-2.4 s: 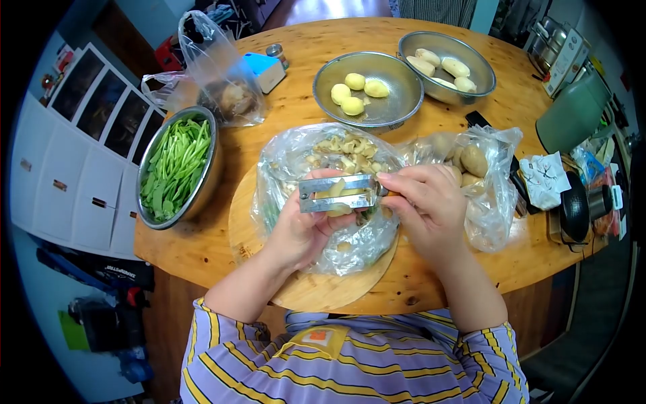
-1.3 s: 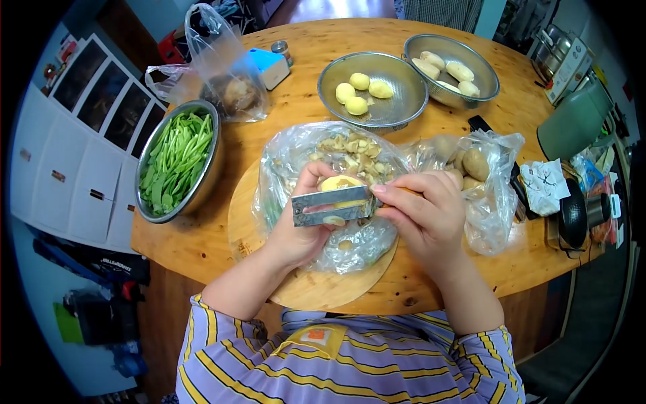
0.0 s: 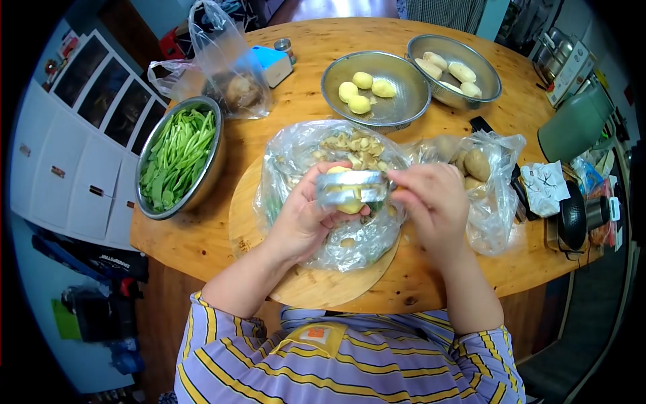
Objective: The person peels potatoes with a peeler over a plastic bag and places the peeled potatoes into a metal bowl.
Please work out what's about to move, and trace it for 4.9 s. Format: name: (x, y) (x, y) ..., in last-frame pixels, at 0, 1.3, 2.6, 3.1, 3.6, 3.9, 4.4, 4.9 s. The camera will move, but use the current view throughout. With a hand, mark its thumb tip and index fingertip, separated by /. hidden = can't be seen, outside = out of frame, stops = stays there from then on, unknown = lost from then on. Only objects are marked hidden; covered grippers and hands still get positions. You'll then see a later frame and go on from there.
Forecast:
metal peeler with orange handle: (373, 186) (366, 197) hidden (379, 170) stops
small peeled yellow potato: (344, 191) (346, 188) (386, 181) (403, 100) stops
small peeled yellow potato: (359, 104) (359, 104) (359, 104) (359, 104) (359, 104) (362, 103) (391, 110) (391, 110)
left hand: (335, 198)/(345, 165) (349, 211)/(336, 175) (345, 215)/(327, 163) (310, 181)/(311, 161) (344, 188)/(356, 170) (348, 189)/(348, 163) (338, 193)/(336, 172) (340, 192)/(338, 179)
right hand: (392, 196)/(391, 174) (383, 210)/(382, 186) (346, 207)/(369, 151) (397, 125)/(400, 90) (421, 113)/(413, 102) (370, 108)/(365, 94) (377, 110)/(369, 98) (375, 122)/(358, 109)

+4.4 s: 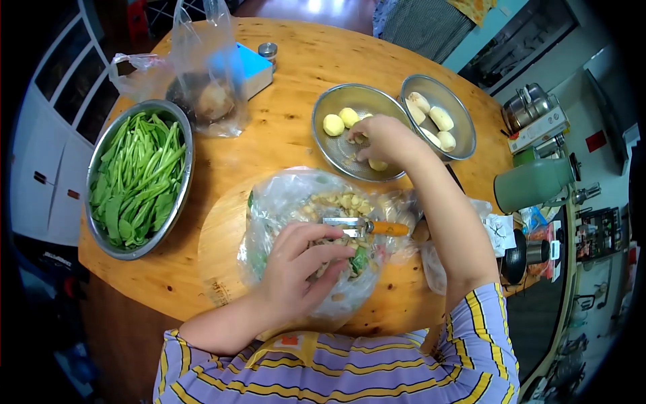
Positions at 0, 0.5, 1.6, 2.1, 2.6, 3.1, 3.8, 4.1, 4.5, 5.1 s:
metal peeler with orange handle: (364, 227) (364, 227) (364, 227) (364, 227) (364, 227) (386, 250) (418, 232) (427, 246) (383, 254) (410, 222)
left hand: (339, 263)/(346, 251) (341, 262)/(346, 256) (326, 253)/(327, 239) (306, 241)/(291, 222) (341, 262)/(340, 251) (362, 262)/(360, 239) (348, 254)/(365, 220) (352, 263)/(375, 230) (343, 256)/(342, 233) (341, 268)/(336, 244)
right hand: (364, 155)/(357, 139) (359, 168)/(343, 149) (368, 171)/(358, 165) (351, 245)/(337, 243) (395, 239)/(396, 222) (417, 268)/(425, 257) (431, 260)/(441, 240) (418, 270)/(423, 253) (379, 283)/(388, 267) (388, 267)/(402, 256)

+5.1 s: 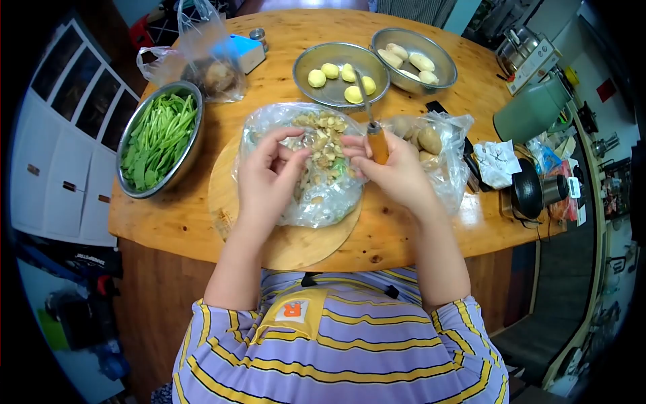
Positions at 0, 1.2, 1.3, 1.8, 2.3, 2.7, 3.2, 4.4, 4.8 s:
metal peeler with orange handle: (370, 121) (352, 157) (355, 159) (434, 137) (389, 142) (420, 136) (392, 101) (350, 150) (368, 129)
round brown-skinned potato: (409, 153) (409, 153) (409, 153) (409, 153) (404, 157) (401, 160) (332, 128) (327, 138) (325, 139)
left hand: (307, 159)/(300, 137) (318, 202)/(310, 193) (315, 193)/(309, 186) (331, 156)/(326, 141) (318, 165)/(317, 150) (320, 134)/(311, 111) (313, 113)/(330, 106) (336, 166)/(317, 123) (331, 156)/(314, 115)
right hand: (354, 160)/(367, 150) (347, 195)/(352, 172) (349, 194)/(353, 173) (417, 162)/(428, 157) (380, 173)/(401, 155) (391, 171)/(418, 150) (365, 133)/(371, 116) (360, 161)/(356, 144) (370, 156)/(379, 135)

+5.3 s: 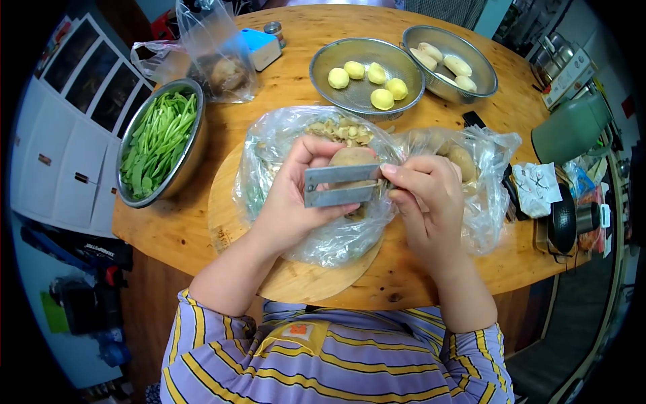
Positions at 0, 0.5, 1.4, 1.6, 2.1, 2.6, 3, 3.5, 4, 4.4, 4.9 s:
metal peeler with orange handle: (369, 183) (378, 175) (348, 197) (348, 201) (342, 198) (365, 172) (359, 181) (383, 163) (346, 193) (348, 187) (373, 163)
round brown-skinned potato: (353, 169) (345, 194) (329, 192) (327, 195) (323, 188) (320, 189) (323, 191) (320, 184) (329, 184) (326, 183) (325, 190)
left hand: (360, 206)/(343, 147) (339, 211)/(336, 159) (337, 227)/(327, 173) (334, 230)/(327, 177) (333, 222)/(314, 174) (324, 218)/(311, 172) (329, 217)/(314, 167) (326, 222)/(309, 159) (334, 214)/(315, 169) (332, 212)/(313, 168) (326, 219)/(309, 170)
right hand: (388, 192)/(384, 170) (397, 184)/(392, 164) (364, 205)/(357, 185) (365, 208)/(357, 189) (359, 208)/(353, 186) (382, 182)/(376, 167) (376, 190)/(371, 171) (395, 173)/(386, 160) (363, 202)/(360, 182) (366, 195)/(364, 175) (387, 176)/(382, 161)

